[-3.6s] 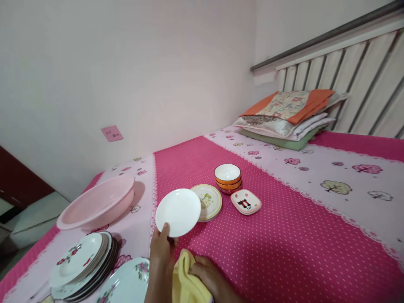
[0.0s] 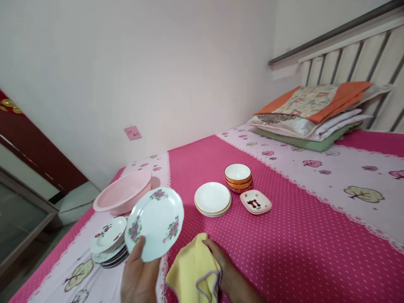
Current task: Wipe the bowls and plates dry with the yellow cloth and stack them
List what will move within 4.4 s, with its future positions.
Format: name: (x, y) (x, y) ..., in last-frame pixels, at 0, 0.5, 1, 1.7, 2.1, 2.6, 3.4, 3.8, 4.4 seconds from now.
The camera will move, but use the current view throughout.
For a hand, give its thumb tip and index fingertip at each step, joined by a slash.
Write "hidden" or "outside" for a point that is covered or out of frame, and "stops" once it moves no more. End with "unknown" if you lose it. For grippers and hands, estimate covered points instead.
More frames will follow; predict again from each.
yellow cloth: hidden (193, 276) (200, 270) (173, 238) (181, 237) (195, 231) (188, 246) (188, 237) (206, 239)
large plate with purple flowers: (155, 223) (165, 237) (161, 240) (190, 237) (195, 240) (207, 242) (183, 233) (211, 242) (195, 239)
left hand: (144, 238)/(145, 222) (153, 255)/(144, 234) (123, 257)/(132, 239) (157, 244)/(170, 233) (163, 243)/(176, 232) (172, 240)/(183, 227) (154, 248)/(169, 233) (171, 238)/(190, 229) (160, 246)/(175, 230)

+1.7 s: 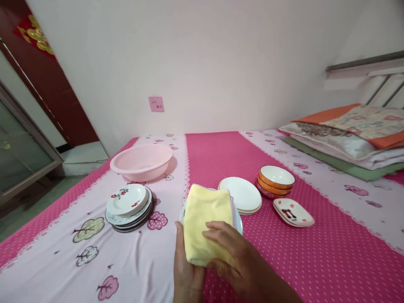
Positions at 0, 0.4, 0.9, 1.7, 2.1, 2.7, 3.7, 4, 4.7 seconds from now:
yellow cloth: (208, 222) (221, 224) (240, 223) (224, 236) (231, 227) (241, 234) (257, 263) (269, 259) (234, 247)
large plate with purple flowers: (211, 226) (219, 229) (236, 235) (206, 218) (239, 236) (216, 228) (235, 273) (240, 267) (205, 228)
left hand: (184, 222)/(202, 216) (194, 224)/(210, 216) (207, 224)/(222, 214) (183, 226)/(201, 215) (202, 222)/(225, 218) (189, 226)/(201, 214) (222, 245)/(225, 233) (230, 237)/(234, 234) (188, 224)/(186, 213)
right hand: (209, 265)/(201, 237) (216, 261)/(200, 231) (224, 237)/(214, 215) (216, 248)/(211, 247) (218, 250)/(209, 242) (242, 212)/(243, 199) (239, 246)/(240, 232) (247, 242)/(238, 223) (233, 218)/(224, 216)

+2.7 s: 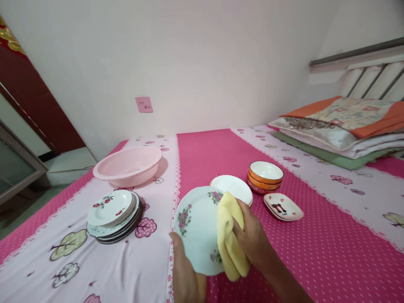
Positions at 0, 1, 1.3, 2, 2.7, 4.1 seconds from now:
yellow cloth: (231, 235) (245, 267) (257, 261) (222, 250) (257, 255) (243, 231)
large plate with purple flowers: (206, 231) (223, 280) (227, 273) (193, 233) (220, 254) (215, 221)
left hand: (176, 232)/(190, 217) (210, 250)/(215, 236) (216, 242)/(222, 236) (174, 230)/(174, 218) (193, 228)/(196, 218) (200, 226)/(197, 219)
right hand: (231, 213)/(232, 199) (227, 250)/(228, 234) (234, 245)/(226, 225) (220, 221)/(213, 218) (239, 230)/(230, 223) (239, 205)/(231, 206)

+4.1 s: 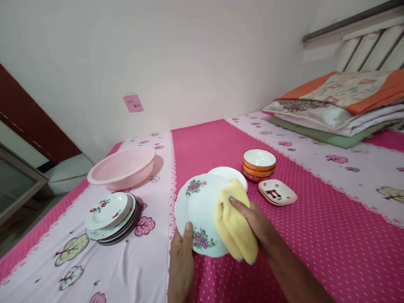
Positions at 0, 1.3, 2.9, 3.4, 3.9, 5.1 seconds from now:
yellow cloth: (235, 221) (213, 210) (215, 235) (216, 238) (209, 244) hidden
large plate with purple flowers: (207, 215) (208, 202) (184, 222) (191, 213) (171, 211) (227, 178)
left hand: (192, 221)/(191, 214) (206, 229)/(206, 225) (162, 230)/(163, 224) unknown
right hand: (229, 197)/(223, 198) (205, 232)/(203, 222) (210, 217)/(205, 218) (212, 215)/(210, 215) (212, 244)/(205, 238) unknown

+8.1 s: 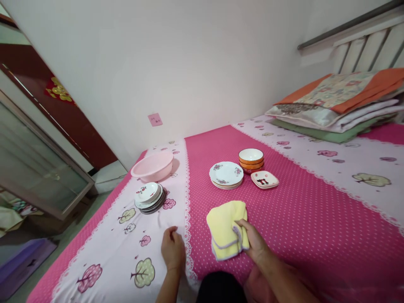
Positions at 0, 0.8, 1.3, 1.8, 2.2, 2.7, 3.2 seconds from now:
stack of assorted plates: (150, 198) (148, 198) (150, 197) (151, 197) (155, 202) (163, 212) (167, 216)
small plate with red flowers: (146, 192) (145, 192) (147, 190) (147, 189) (152, 194) (159, 203) (164, 206)
left hand: (173, 231)/(175, 228) (146, 205)/(148, 204) (149, 211)/(148, 201) (147, 203)/(149, 203) unknown

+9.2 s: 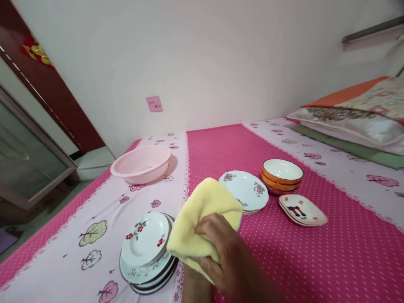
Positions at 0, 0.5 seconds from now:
yellow cloth: (203, 221) (220, 207)
right hand: (202, 249)/(196, 240) (232, 224)/(222, 214)

